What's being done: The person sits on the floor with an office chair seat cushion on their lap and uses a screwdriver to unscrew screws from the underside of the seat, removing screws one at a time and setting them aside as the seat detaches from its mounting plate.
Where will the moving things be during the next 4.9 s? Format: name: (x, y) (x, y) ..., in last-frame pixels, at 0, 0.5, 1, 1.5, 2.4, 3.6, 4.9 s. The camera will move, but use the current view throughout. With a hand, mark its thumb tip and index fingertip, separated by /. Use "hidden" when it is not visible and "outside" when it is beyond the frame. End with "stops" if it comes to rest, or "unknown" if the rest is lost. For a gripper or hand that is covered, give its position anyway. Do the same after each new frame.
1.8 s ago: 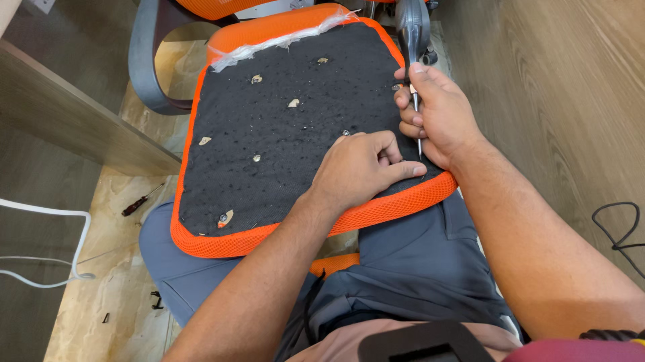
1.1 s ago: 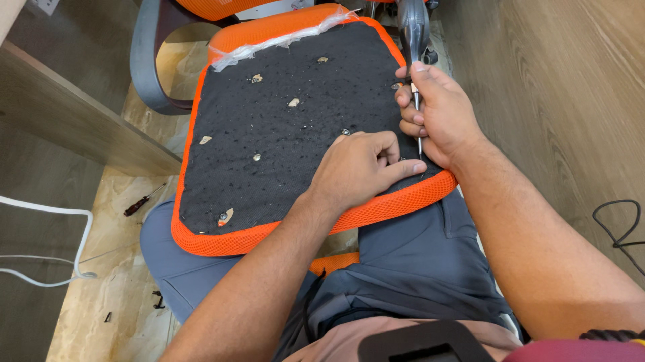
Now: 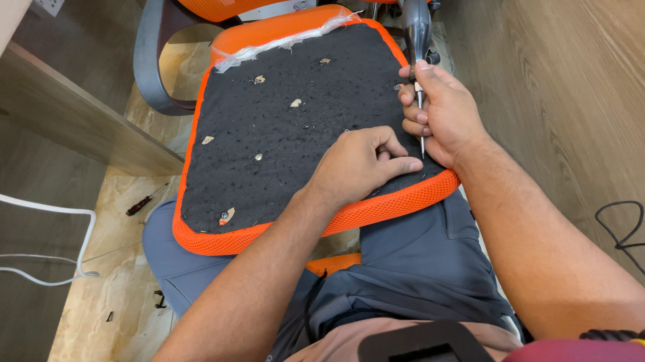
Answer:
left hand: (409, 169)/(394, 167) (420, 173)/(392, 165) (411, 172)/(400, 156) (409, 166)/(381, 170) (404, 171)/(388, 165) (406, 170)/(387, 167) (359, 144)/(356, 126)
right hand: (425, 62)/(407, 74) (423, 62)/(407, 74) (423, 62)/(406, 74) (422, 62)/(405, 74) (424, 62)/(407, 75) (424, 63)/(407, 75) (411, 59)/(393, 61)

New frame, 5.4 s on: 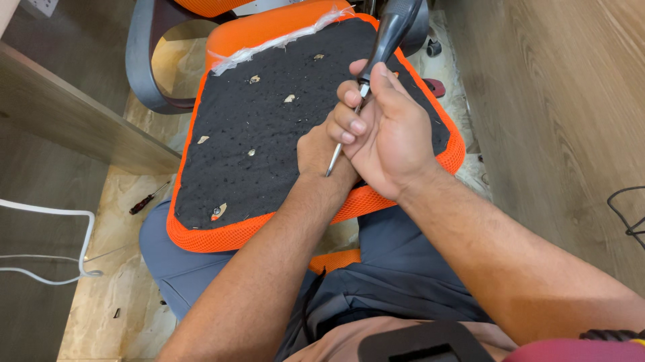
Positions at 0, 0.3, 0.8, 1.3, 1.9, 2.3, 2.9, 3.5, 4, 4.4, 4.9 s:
black-handled screwdriver: (376, 62) (404, 56) (403, 63) (404, 61) (406, 56) (392, 59) (419, 53) (441, 52) (440, 51) (442, 51) (446, 53)
left hand: (368, 139)/(360, 132) (363, 131)/(353, 124) (364, 130)/(354, 125) (366, 128)/(355, 125) (366, 132)/(356, 124) (362, 135)/(355, 136) (364, 144)/(356, 125) (413, 156)/(409, 153) (411, 161)/(407, 152) (411, 164)/(407, 155) (417, 161)/(414, 153)
right hand: (386, 68)/(361, 73) (420, 45)/(392, 49) (416, 58)/(391, 62) (415, 54)/(389, 60) (418, 52)/(393, 57) (405, 53)/(378, 61) (432, 43)/(408, 51) (440, 51)/(426, 56) (441, 52)/(426, 58) (444, 52)/(429, 57) (454, 49)/(436, 56)

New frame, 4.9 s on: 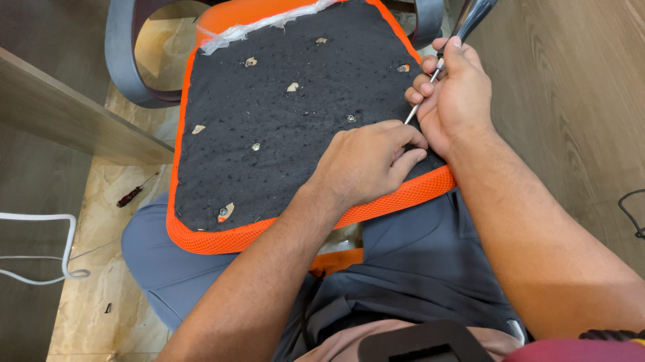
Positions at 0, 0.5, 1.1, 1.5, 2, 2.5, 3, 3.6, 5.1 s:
black-handled screwdriver: (451, 42) (464, 40) (435, 42) (430, 41) (433, 36) (428, 39) (429, 42) (428, 38) (432, 104)
left hand: (421, 157)/(418, 148) (418, 156)/(414, 146) (407, 154)/(389, 151) (407, 154)/(397, 151) (420, 211)/(400, 163) (406, 221)/(385, 172) (400, 211)/(375, 168) (382, 181)/(363, 169) (395, 197)/(381, 172)
right hand: (460, 38)/(441, 45) (465, 40)/(452, 43) (450, 40)/(425, 38) (430, 45)/(419, 43) (426, 48)/(415, 46) (424, 51)/(413, 51) (429, 50)/(415, 53) (432, 42)/(417, 47) (418, 124)/(420, 105)

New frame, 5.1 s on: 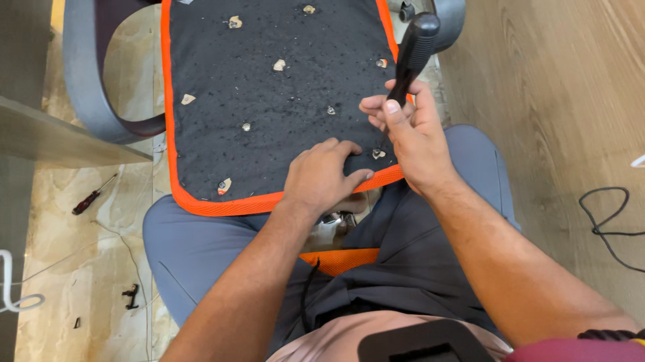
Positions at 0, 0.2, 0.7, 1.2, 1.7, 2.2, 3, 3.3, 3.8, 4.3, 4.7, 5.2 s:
black-handled screwdriver: (403, 82) (395, 93) (390, 92) (384, 102) (380, 105) (388, 108) (392, 102) (398, 102) (399, 102) (392, 107) stops
left hand: (370, 176)/(355, 152) (374, 157)/(363, 151) (375, 161)/(366, 155) (373, 162)/(365, 155) (375, 167)/(366, 156) (373, 165)/(366, 154) (370, 168)/(366, 151) (368, 166)/(367, 150) (372, 161)/(368, 153) (370, 161)/(367, 153) (368, 160)/(369, 150) (360, 159)/(360, 149)
right hand: (391, 103)/(391, 84) (380, 111)/(383, 90) (373, 115)/(378, 92) (376, 126)/(368, 104) (375, 127)/(370, 104) (372, 132)/(379, 99) (383, 126)/(379, 93) (374, 128)/(394, 91) (381, 125)/(385, 98) (370, 131)/(380, 102) (381, 127)/(373, 100) (372, 131)/(379, 101)

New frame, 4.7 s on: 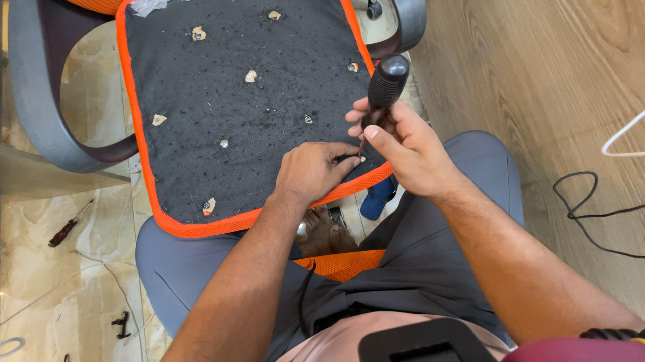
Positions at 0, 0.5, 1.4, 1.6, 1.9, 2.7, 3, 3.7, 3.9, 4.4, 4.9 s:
black-handled screwdriver: (378, 107) (378, 108) (385, 102) (386, 95) (383, 99) (376, 100) (376, 97) (379, 101) (377, 96) (378, 104) (386, 102)
right hand: (369, 131)/(359, 104) (360, 135)/(366, 104) (367, 123)/(371, 95) (372, 122)/(368, 91) (365, 125)/(377, 95) (363, 126)/(371, 97) (371, 123)/(362, 93) (358, 128)/(365, 101) (370, 125)/(362, 99) (361, 130)/(369, 101) (362, 126)/(373, 99)

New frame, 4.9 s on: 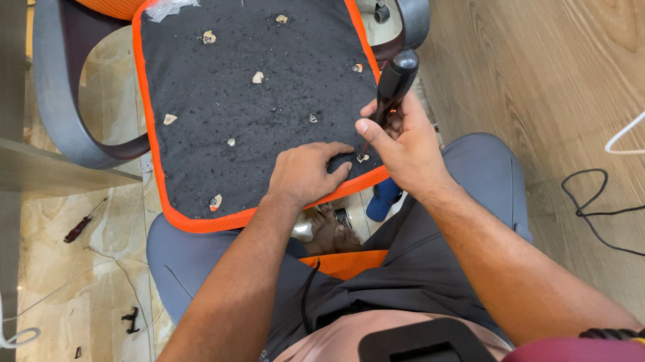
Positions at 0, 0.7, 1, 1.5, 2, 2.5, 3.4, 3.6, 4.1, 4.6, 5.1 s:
black-handled screwdriver: (386, 102) (381, 94) (377, 95) (372, 98) (376, 98) (382, 100) (379, 100) (374, 96) (379, 98) (385, 96) (389, 101)
right hand: (361, 125)/(372, 98) (379, 120)/(372, 93) (364, 120)/(369, 96) (367, 124)/(362, 99) (367, 125)/(362, 101) (361, 125)/(362, 105) (362, 124)/(371, 98) (369, 125)/(364, 100) (371, 125)/(365, 103) (376, 121)/(373, 102) (365, 125)/(373, 102)

